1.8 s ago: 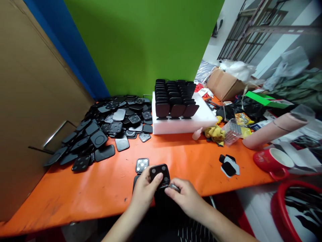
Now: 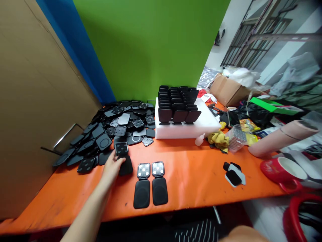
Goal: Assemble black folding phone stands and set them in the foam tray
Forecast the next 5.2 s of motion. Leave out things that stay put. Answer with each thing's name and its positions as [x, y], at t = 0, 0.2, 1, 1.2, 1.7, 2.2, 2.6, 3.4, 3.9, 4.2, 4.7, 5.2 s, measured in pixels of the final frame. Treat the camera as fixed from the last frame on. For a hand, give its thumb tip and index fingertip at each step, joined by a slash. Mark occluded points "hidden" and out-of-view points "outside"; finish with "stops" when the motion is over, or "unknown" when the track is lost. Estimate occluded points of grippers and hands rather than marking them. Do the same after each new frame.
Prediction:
slim metal hand tool: hidden [166, 182] [167, 183] [162, 178] [166, 190] [173, 182] [175, 186] [180, 195] [173, 191] [176, 198] [181, 192] [185, 188]
black folding phone stand: [123, 158] [129, 179] [163, 176] [160, 172] [164, 179] [169, 190] [168, 191] [172, 192] [162, 184] [169, 188] [176, 187] [173, 181]
left hand: [127, 158]/[124, 150] [130, 176]/[134, 169] [163, 189]/[165, 174] [163, 186]/[163, 169] [169, 196]/[166, 173] [161, 204]/[166, 177] [169, 195]/[169, 179] [159, 203]/[174, 182] [161, 176]/[161, 181] [165, 192]/[169, 183] [171, 201]/[182, 192] [170, 178]/[170, 172]

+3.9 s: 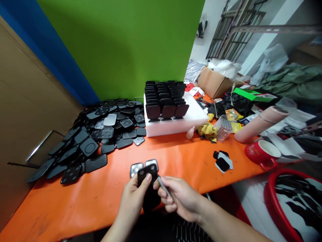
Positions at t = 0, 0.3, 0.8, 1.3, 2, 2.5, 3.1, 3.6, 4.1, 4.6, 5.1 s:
slim metal hand tool: [165, 188] [169, 195] [174, 187] [178, 182] [179, 165] [177, 166] [156, 188] [165, 160] [157, 173] [155, 181] [157, 187]
black folding phone stand: [149, 185] [157, 189] [164, 189] [165, 179] [163, 163] stops
black folding phone stand: [95, 163] [95, 163] [95, 163] [95, 163] [95, 163] [99, 166] [126, 178] [152, 191] [154, 179] [151, 175] [154, 179]
left hand: [152, 175]/[153, 179] [157, 191]/[161, 181] [164, 198]/[173, 187] [162, 175]/[162, 169] [150, 184]/[151, 169] [107, 168]/[101, 158] [109, 168]/[113, 165] [149, 195]/[157, 184] [157, 186]/[153, 168] [156, 188]/[151, 169] [158, 190]/[151, 170]
right hand: [163, 175]/[157, 186] [162, 184]/[161, 190] [172, 181]/[174, 192] [173, 181]/[177, 188] [174, 163]/[179, 170] [173, 165]/[176, 171] [148, 194]/[144, 190] [159, 160]/[162, 166] [159, 174]/[158, 178] [152, 184]/[155, 189] [152, 190]/[156, 192]

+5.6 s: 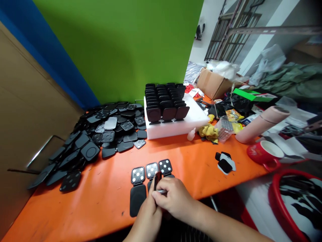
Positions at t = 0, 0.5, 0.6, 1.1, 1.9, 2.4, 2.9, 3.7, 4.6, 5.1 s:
slim metal hand tool: [162, 192] hidden hidden hidden hidden [164, 177] [155, 183] [159, 178] [170, 188] [179, 199]
black folding phone stand: [157, 182] [157, 187] [160, 187] [157, 189] [156, 186] [157, 186] [154, 178] [150, 190] [154, 189] [169, 199]
left hand: [163, 195]/[162, 178] [158, 198]/[155, 174] [158, 201]/[157, 177] [153, 202]/[155, 179] [153, 194]/[153, 174] [156, 193]/[155, 174] [156, 188]/[150, 169] [153, 182]/[156, 177] [154, 182]/[156, 181] [163, 208]/[172, 193]
right hand: [155, 195]/[162, 199] [162, 178]/[161, 185] [163, 179]/[162, 186] [158, 180]/[161, 187] [156, 175]/[160, 182] [156, 177]/[159, 184] [156, 184]/[157, 192] [161, 173]/[161, 184] [168, 176]/[163, 187] [172, 183]/[172, 193]

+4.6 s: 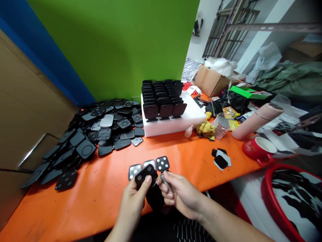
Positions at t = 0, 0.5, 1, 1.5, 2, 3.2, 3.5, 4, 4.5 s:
slim metal hand tool: [167, 184] [176, 194] [186, 179] [191, 161] [191, 161] [168, 195] [166, 169] [171, 172] [169, 173]
black folding phone stand: [149, 185] [164, 194] [172, 175] [179, 165] stops
black folding phone stand: [139, 132] [139, 132] [139, 132] [139, 132] [138, 136] [151, 181] [161, 175] [158, 179] [164, 177]
left hand: [151, 179]/[154, 177] [160, 203]/[169, 188] [172, 169]/[172, 164] [159, 165]/[160, 154] [141, 127]/[139, 126] [156, 176]/[158, 170] [164, 184]/[161, 168] [163, 187]/[156, 168] [161, 190]/[164, 167]
right hand: [164, 173]/[160, 183] [169, 179]/[169, 189] [182, 178]/[185, 185] [186, 159]/[190, 167] [187, 158]/[190, 166] [165, 206]/[160, 191] [167, 171]/[167, 176] [167, 177]/[166, 173] unknown

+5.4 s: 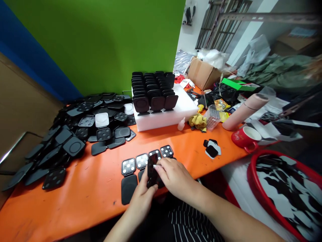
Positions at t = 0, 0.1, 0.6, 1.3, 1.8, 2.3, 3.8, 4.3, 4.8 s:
slim metal hand tool: [157, 166] [157, 167] [158, 174] [156, 175] [161, 170] hidden hidden [181, 185] hidden
black folding phone stand: [152, 171] [153, 171] [154, 170] [152, 169] [154, 180] [148, 183] [145, 190] [170, 188] [185, 155]
left hand: [156, 183]/[154, 164] [156, 183]/[154, 164] [157, 183]/[157, 166] [159, 184]/[157, 166] [152, 194]/[154, 169] [151, 182]/[151, 170] [144, 196]/[149, 186] [166, 193]/[170, 184] [178, 166]/[172, 151]
right hand: [159, 167]/[159, 170] [158, 166]/[158, 169] [152, 173]/[156, 177] [151, 174]/[154, 179] [155, 170]/[159, 176] [154, 170]/[153, 179] [154, 177]/[154, 187] [177, 173]/[180, 188] [189, 160]/[189, 166]

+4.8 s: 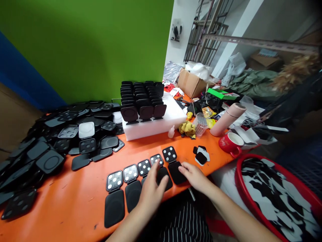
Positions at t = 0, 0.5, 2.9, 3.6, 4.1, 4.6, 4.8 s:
slim metal hand tool: hidden hidden [157, 216] [148, 202] [141, 192] [132, 207] [155, 184]
black folding phone stand: [174, 165] [173, 165] [167, 170] stops
black folding phone stand: [19, 204] [19, 204] [26, 208] [73, 188] [73, 186] [60, 193] [60, 193]
black folding phone stand: hidden hidden [52, 188] [102, 189] [125, 184] [116, 225] [127, 209]
left hand: [166, 177]/[161, 162] [181, 194]/[177, 170] [25, 217]/[18, 214] [72, 198]/[74, 203] [64, 199]/[66, 203] [106, 209]/[124, 205] [130, 201]/[135, 187]
right hand: [178, 170]/[179, 176] [185, 159]/[182, 158] [159, 222]/[153, 221] unknown

